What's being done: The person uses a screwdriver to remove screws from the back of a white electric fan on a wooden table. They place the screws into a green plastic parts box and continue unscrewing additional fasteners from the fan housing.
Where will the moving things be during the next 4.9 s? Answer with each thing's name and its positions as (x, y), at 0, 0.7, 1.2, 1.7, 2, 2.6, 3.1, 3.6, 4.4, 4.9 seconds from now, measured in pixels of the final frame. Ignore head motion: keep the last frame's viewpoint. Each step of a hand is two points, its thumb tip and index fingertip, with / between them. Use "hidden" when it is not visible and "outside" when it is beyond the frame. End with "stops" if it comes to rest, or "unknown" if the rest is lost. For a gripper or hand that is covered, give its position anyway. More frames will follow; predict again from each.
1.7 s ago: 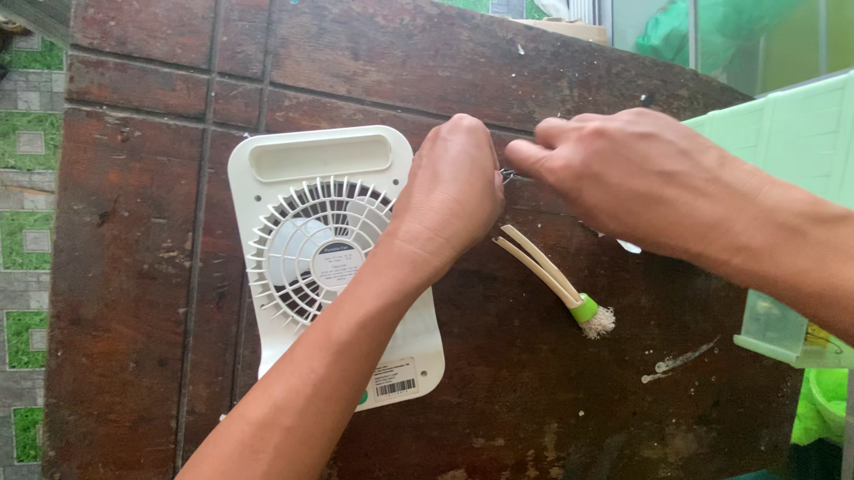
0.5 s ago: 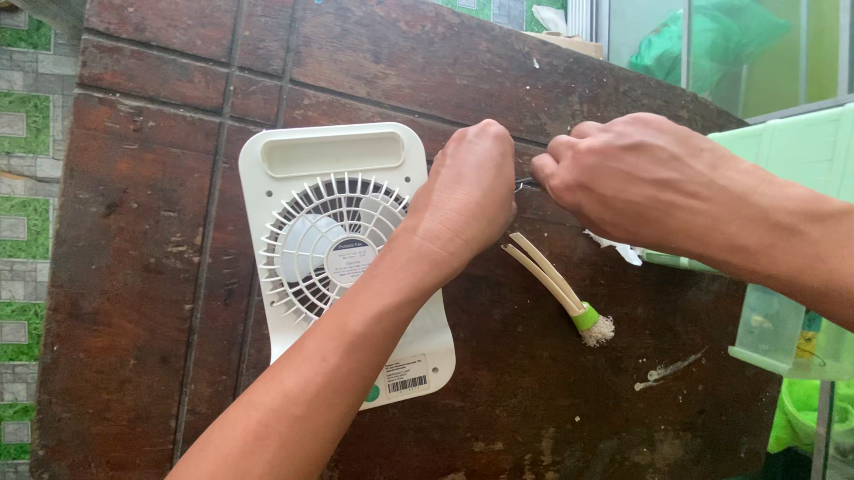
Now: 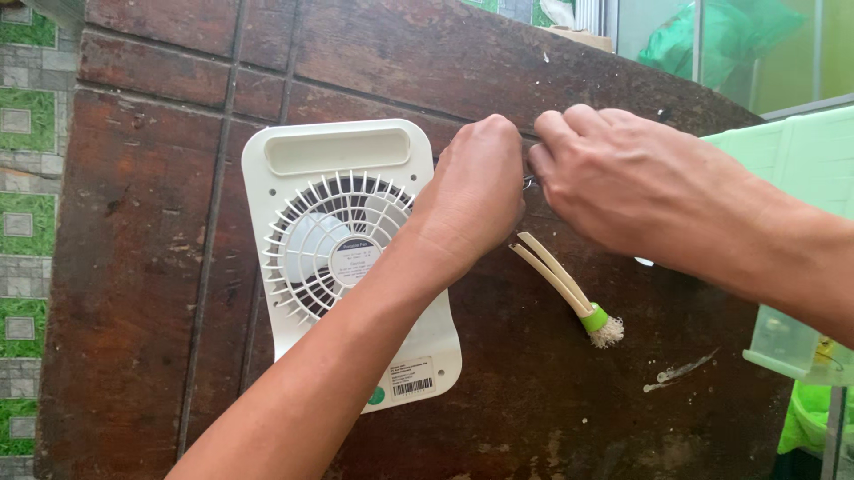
left hand: (500, 171)/(501, 166) (506, 180)/(498, 163) (507, 184)/(498, 171) (516, 189)/(502, 186) (516, 188)/(500, 190) (513, 178)/(510, 179) (505, 183)/(509, 182) (499, 186)/(504, 173) (507, 174)/(511, 162) (507, 195)/(519, 177)
right hand: (569, 179)/(567, 147) (574, 162)/(590, 138) (586, 172)/(581, 153) (587, 181)/(582, 167) (588, 189)/(585, 176) (560, 200)/(583, 172) (568, 186)/(590, 175) (569, 186)/(590, 183) (564, 172)/(583, 166) (571, 173)/(593, 163)

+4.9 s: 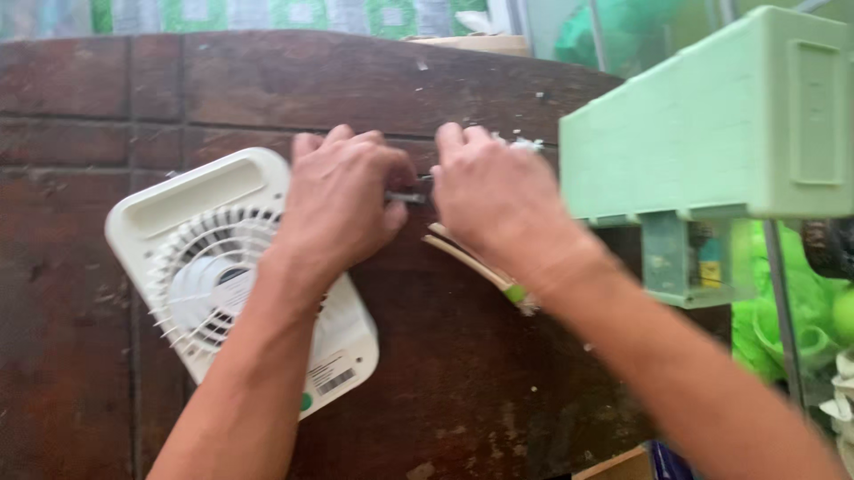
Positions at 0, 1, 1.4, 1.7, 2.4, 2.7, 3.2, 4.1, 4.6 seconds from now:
small black-handled screwdriver: (427, 183) (427, 161) (453, 168) (449, 149) (445, 166) (455, 163) (454, 169) (456, 164) (444, 165)
left hand: (394, 205)/(402, 187) (433, 178)/(437, 161) (435, 178)/(427, 164) (429, 177)/(437, 160) (427, 176)/(437, 160) (426, 176)/(429, 164) (433, 177)/(433, 165) (430, 179)/(429, 164) (424, 174)/(431, 162)
right hand: (443, 174)/(463, 161) (446, 202)/(467, 157) (441, 176)/(451, 147) (450, 166)/(447, 120) (452, 168)/(434, 142) (432, 169)/(437, 139) (420, 168)/(446, 147) (424, 164)/(454, 155) (424, 176)/(436, 140)

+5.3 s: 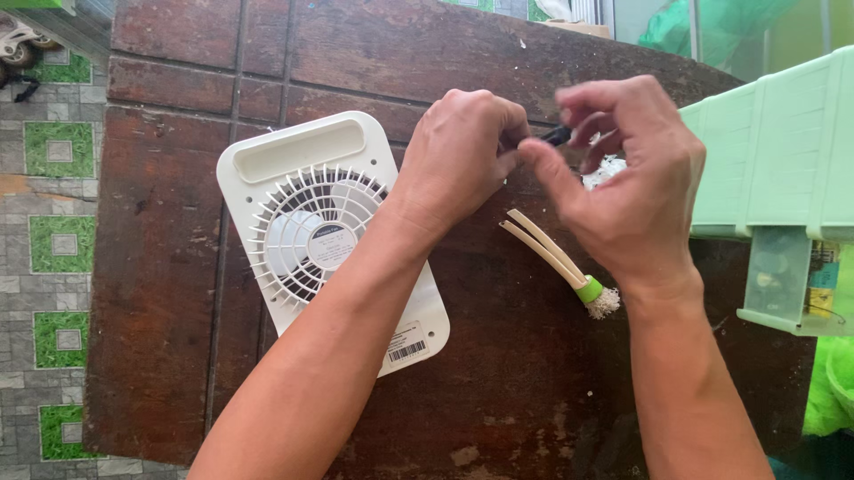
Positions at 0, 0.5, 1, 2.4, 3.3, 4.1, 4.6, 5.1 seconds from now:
small black-handled screwdriver: (554, 136) (537, 141) (547, 135) (548, 133) (573, 144) (557, 134) (560, 130) (543, 71)
left hand: (527, 149)/(520, 139) (520, 148)/(533, 131) (521, 146)/(534, 128) (519, 144)/(534, 131) (527, 149)/(531, 136) (524, 145)/(530, 125) (535, 144)/(538, 115) (534, 112)/(536, 86)
right hand: (536, 139)/(561, 117) (569, 137)/(540, 121) (554, 125)/(560, 112) (548, 141)/(545, 110) (543, 138)/(579, 104) (546, 127)/(565, 119) (541, 134)/(572, 120) (540, 148)/(562, 136)

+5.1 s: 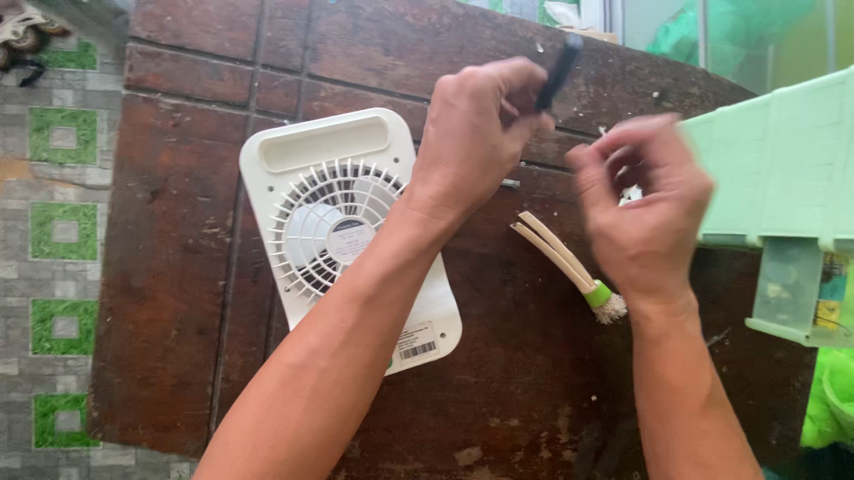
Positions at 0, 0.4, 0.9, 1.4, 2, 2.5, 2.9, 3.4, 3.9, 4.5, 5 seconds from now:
small black-handled screwdriver: (558, 75) (499, 32) (516, 69) (517, 79) (514, 83) (511, 88) (511, 90) (511, 79) (517, 82) (517, 88) (517, 90)
silver metal tweezers: (508, 183) (529, 173) (552, 162) (546, 169) (548, 177) (536, 174) (518, 169) (556, 143) (562, 165) (552, 166) (523, 160)
left hand: (547, 115)/(550, 89) (516, 66)/(506, 45) (524, 108)/(510, 97) (520, 119)/(508, 103) (519, 123)/(499, 106) (517, 129)/(494, 114) (519, 128)/(499, 109) (520, 112)/(507, 90) (521, 118)/(511, 104) (522, 123)/(510, 108) (522, 129)/(512, 109)
right hand: (554, 151)/(575, 140) (480, 185)/(486, 169) (554, 161)/(554, 144) (548, 175)/(551, 164) (539, 178)/(539, 170) (533, 179)/(537, 173) (521, 169)/(522, 170) (553, 167)/(561, 152) (561, 162)/(568, 143) (549, 168)/(551, 159) (555, 168)/(551, 151)

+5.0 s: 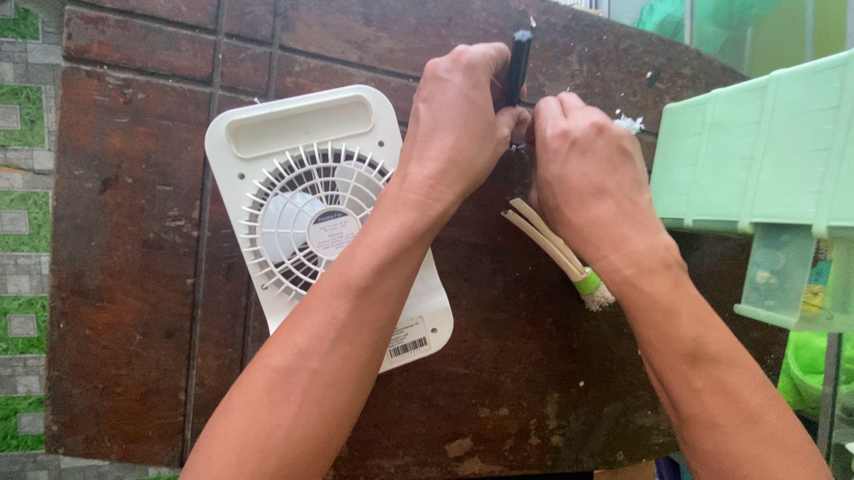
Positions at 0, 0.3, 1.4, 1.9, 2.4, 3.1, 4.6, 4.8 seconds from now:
small black-handled screwdriver: (516, 69) (517, 78) (518, 73) (514, 76) (512, 79) (519, 84) stops
left hand: (521, 111)/(510, 89) (518, 114)/(509, 85) (515, 111)/(512, 92) (519, 114)/(514, 93) (514, 112)/(511, 92) (522, 120)/(518, 99) (522, 117)/(527, 98) (519, 117)/(521, 95)
right hand: (553, 154)/(549, 135) (531, 155)/(538, 146) (532, 140)/(545, 141) (527, 144)/(542, 144) (530, 144)/(539, 133) (525, 147)/(547, 155) (547, 145)/(559, 143) (539, 142)/(550, 143)

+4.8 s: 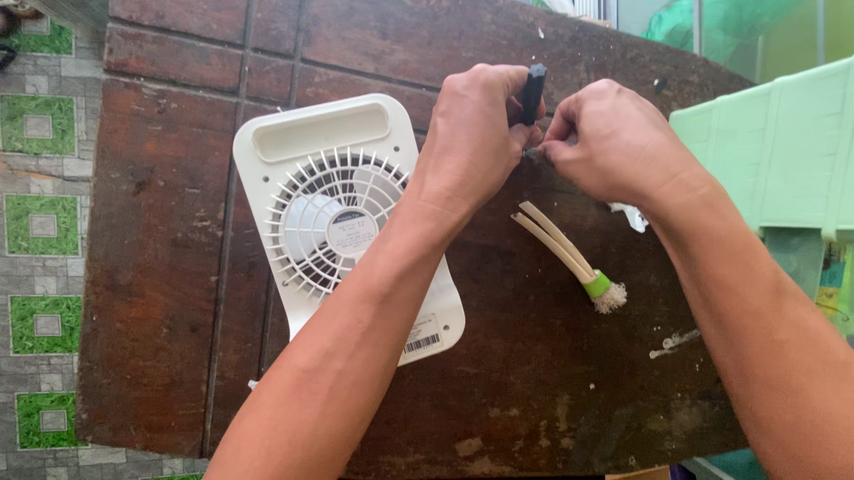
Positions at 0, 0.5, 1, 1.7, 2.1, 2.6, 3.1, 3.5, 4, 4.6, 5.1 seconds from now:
small black-handled screwdriver: (531, 96) (535, 108) (543, 121) (542, 117) (551, 115) (529, 110) (558, 102) (560, 118) (559, 120) (566, 122) (565, 117)
left hand: (528, 124)/(530, 103) (530, 132)/(535, 111) (527, 138)/(539, 123) (555, 126)/(584, 111) (569, 138)/(563, 116) (576, 138)/(531, 110) (550, 123)/(570, 73) (567, 138)/(540, 121) (551, 135)/(566, 122) (554, 135)/(560, 109) (545, 126)/(565, 108)
right hand: (549, 148)/(559, 149) (536, 157)/(552, 165) (537, 154)/(552, 160) (535, 149)/(543, 148) (532, 154)/(547, 157) (530, 151)/(554, 162) (538, 151)/(563, 160) (540, 145)/(546, 144) (535, 152)/(552, 151) (538, 153)/(556, 159) (535, 152)/(553, 163)

